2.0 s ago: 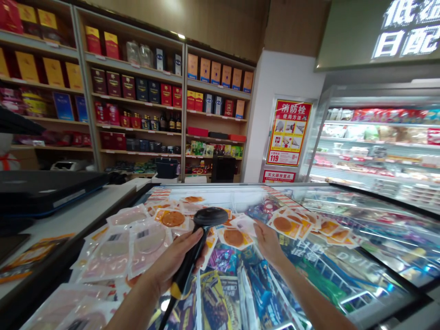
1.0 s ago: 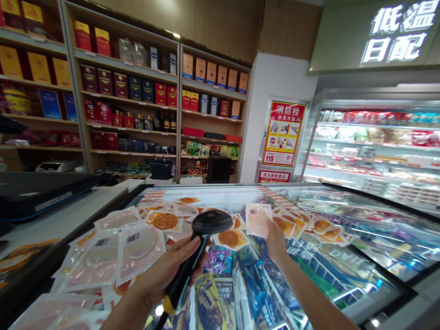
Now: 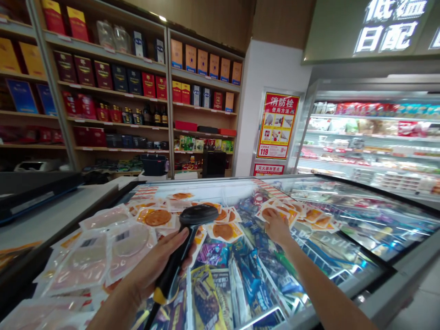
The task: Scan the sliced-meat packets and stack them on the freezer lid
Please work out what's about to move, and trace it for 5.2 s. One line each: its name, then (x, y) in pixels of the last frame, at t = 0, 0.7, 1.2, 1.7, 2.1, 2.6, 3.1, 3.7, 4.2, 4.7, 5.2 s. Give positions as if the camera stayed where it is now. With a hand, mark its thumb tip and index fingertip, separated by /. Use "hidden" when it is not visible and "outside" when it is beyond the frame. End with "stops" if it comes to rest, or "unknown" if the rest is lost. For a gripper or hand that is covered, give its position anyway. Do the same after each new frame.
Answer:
black barcode scanner: (187, 237) (182, 239) (180, 239) (186, 240) (188, 240) (183, 238) (182, 237) (177, 237) (177, 236) (179, 237) (188, 245)
sliced-meat packet: (272, 214) (288, 214) stops
sliced-meat packet: (223, 231) (225, 233) (229, 218) (250, 213) (251, 212) (266, 211) (267, 214) (268, 219) stops
sliced-meat packet: hidden hidden hidden hidden hidden (223, 215) (223, 215) (215, 217) (220, 216) (235, 205) (238, 203)
left hand: (191, 230)/(198, 238) (187, 228)/(193, 239) (184, 228)/(188, 241) (188, 231)/(196, 238) (189, 233)/(198, 239) (187, 230)/(196, 237) (185, 230)/(189, 244) (181, 227)/(183, 245) (181, 227)/(183, 247) (182, 227)/(192, 237) (190, 237)/(199, 244)
right hand: (268, 223)/(261, 216) (230, 240)/(229, 219) (240, 217)/(234, 214) (259, 208)/(255, 208) (260, 207)/(255, 207) (260, 215)/(254, 210) unknown

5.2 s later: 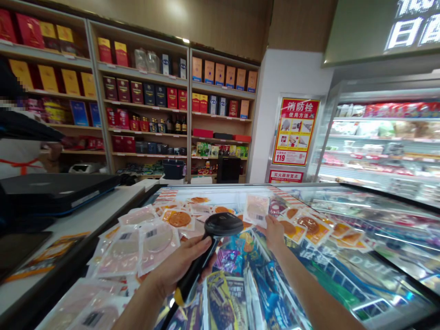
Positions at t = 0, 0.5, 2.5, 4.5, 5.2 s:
black barcode scanner: (210, 246) (211, 248) (201, 234) (191, 232) (191, 228)
sliced-meat packet: (256, 210) (257, 209) (289, 212) stops
sliced-meat packet: (245, 224) (245, 224) (237, 223) (279, 221) (279, 221)
left hand: (211, 239)/(219, 246) (213, 242)/(222, 247) (205, 226)/(207, 236) (192, 220)/(196, 237) (192, 216)/(196, 234)
right hand: (266, 215)/(265, 214) (266, 214)/(265, 213) (240, 231)/(237, 220) (275, 224)/(271, 220) unknown

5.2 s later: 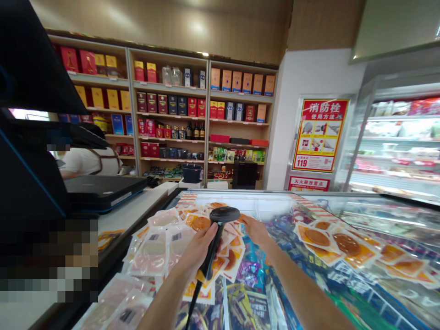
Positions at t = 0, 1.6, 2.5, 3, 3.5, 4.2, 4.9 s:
black barcode scanner: (216, 235) (215, 237) (204, 229) (202, 229) (207, 232) (216, 237) (217, 236)
sliced-meat packet: hidden (314, 235) (323, 234) stops
bunch of sliced-meat packets: (120, 305) (120, 305) (120, 305) hidden hidden (221, 292) (221, 292)
sliced-meat packet: hidden hidden hidden hidden (232, 248) (243, 244) (252, 242)
left hand: (217, 222)/(220, 241) (216, 224)/(219, 241) (205, 218)/(211, 230) (201, 215)/(212, 225) (210, 220)/(216, 230) (218, 223)/(224, 240) (222, 227)/(223, 242)

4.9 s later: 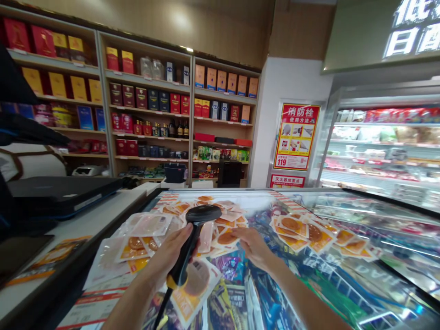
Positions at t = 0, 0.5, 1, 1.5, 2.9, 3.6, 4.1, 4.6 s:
black barcode scanner: (192, 235) (207, 244) (206, 243) (201, 246) (196, 241) (210, 247) (211, 246) (204, 241)
sliced-meat packet: (227, 238) (261, 220) (280, 215) (280, 219) (294, 225) (294, 225) (294, 225) hidden
sliced-meat packet: hidden hidden hidden hidden (224, 235) (264, 220) (269, 217) (280, 221)
left hand: (197, 226)/(199, 241) (210, 233)/(214, 250) (210, 233)/(211, 250) (203, 233)/(206, 250) (199, 228)/(201, 243) (211, 236)/(213, 256) (212, 237)/(217, 254) (208, 231)/(212, 247)
right hand: (241, 239)/(231, 234) (269, 221)/(265, 227) (285, 219)/(281, 212) (274, 227)/(272, 218) (232, 241)/(224, 232) (274, 223)/(271, 219) (279, 221)/(274, 219) unknown

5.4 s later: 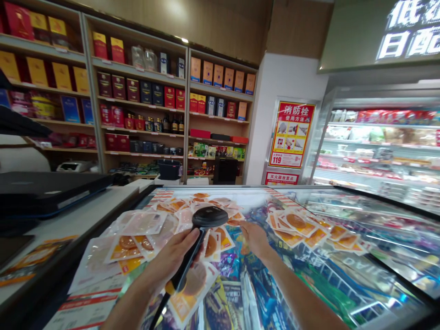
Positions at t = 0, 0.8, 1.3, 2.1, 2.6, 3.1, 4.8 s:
black barcode scanner: (197, 238) (210, 246) (205, 243) (195, 238) (194, 237) (194, 237) (198, 241)
sliced-meat packet: (236, 221) (256, 215) (275, 205) (301, 220) (301, 220) (301, 220) hidden
sliced-meat packet: hidden hidden hidden (225, 238) (226, 241) (234, 226) (293, 219)
left hand: (203, 229)/(206, 244) (213, 237)/(214, 255) (212, 235)/(214, 251) (201, 229)/(201, 249) (198, 229)/(198, 245) (198, 227)/(200, 244) (204, 230)/(204, 247)
right hand: (244, 227)/(237, 223) (267, 214)/(263, 216) (284, 209)/(280, 206) (244, 235)/(242, 226) (224, 250)/(224, 240) (245, 226)/(240, 226) (298, 222)/(294, 215)

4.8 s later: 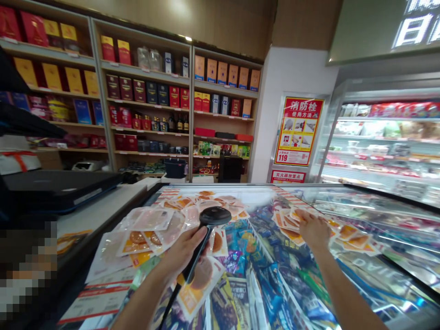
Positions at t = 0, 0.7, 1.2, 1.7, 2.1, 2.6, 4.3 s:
black barcode scanner: (204, 237) (190, 230) (180, 227) (203, 237) (206, 239) (207, 239) (184, 233)
sliced-meat packet: hidden (205, 241) (221, 238) (249, 232) (255, 216) hidden (305, 218)
left hand: (210, 226)/(209, 243) (195, 218)/(196, 234) (184, 214)/(189, 228) (207, 226)/(207, 243) (208, 227)/(209, 245) (211, 229)/(211, 247) (188, 225)/(191, 239)
right hand: (305, 220)/(300, 213) (213, 245)/(204, 239) (241, 235)/(233, 234) (259, 222)/(257, 220) (264, 218)/(267, 214) unknown

